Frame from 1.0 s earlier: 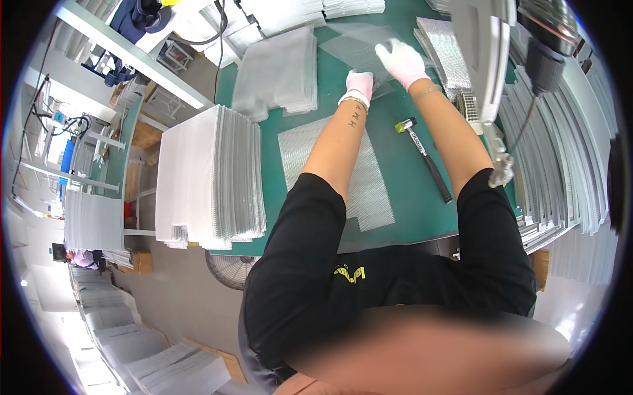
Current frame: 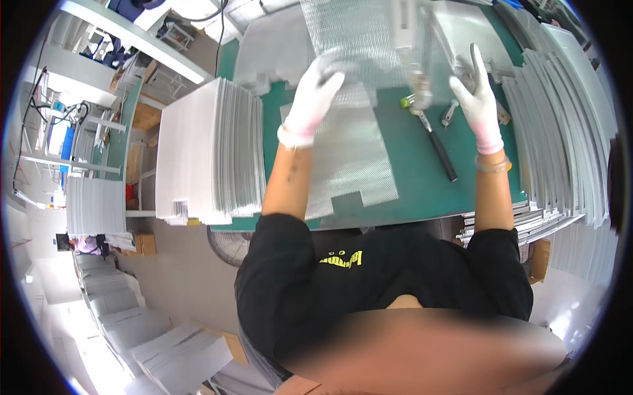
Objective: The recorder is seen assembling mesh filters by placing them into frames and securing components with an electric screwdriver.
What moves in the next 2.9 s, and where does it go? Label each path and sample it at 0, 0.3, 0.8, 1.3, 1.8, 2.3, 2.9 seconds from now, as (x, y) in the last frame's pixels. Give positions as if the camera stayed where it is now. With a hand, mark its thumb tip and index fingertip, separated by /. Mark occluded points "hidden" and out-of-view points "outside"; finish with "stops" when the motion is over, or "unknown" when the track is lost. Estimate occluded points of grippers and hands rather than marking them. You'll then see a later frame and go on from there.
notched metal mesh sheet: (366, 44) (334, 127) (332, 148) (333, 146) (332, 144) (332, 144) hidden
notched fine metal mesh sheet: (274, 47) (274, 47) (274, 47) (274, 47) (262, 54) (259, 55) (274, 172)
left hand: (341, 69)/(337, 47) (326, 190)/(283, 160) (326, 193)/(295, 168) (328, 193)/(297, 166) (330, 195)/(315, 168) (328, 191)/(312, 161) (318, 194)/(284, 171)
right hand: (453, 76)/(472, 46) (406, 169)/(408, 133) (389, 169)/(387, 146) (388, 169)/(388, 148) (307, 45)/(324, 39) (329, 12)/outside (390, 170)/(390, 147)

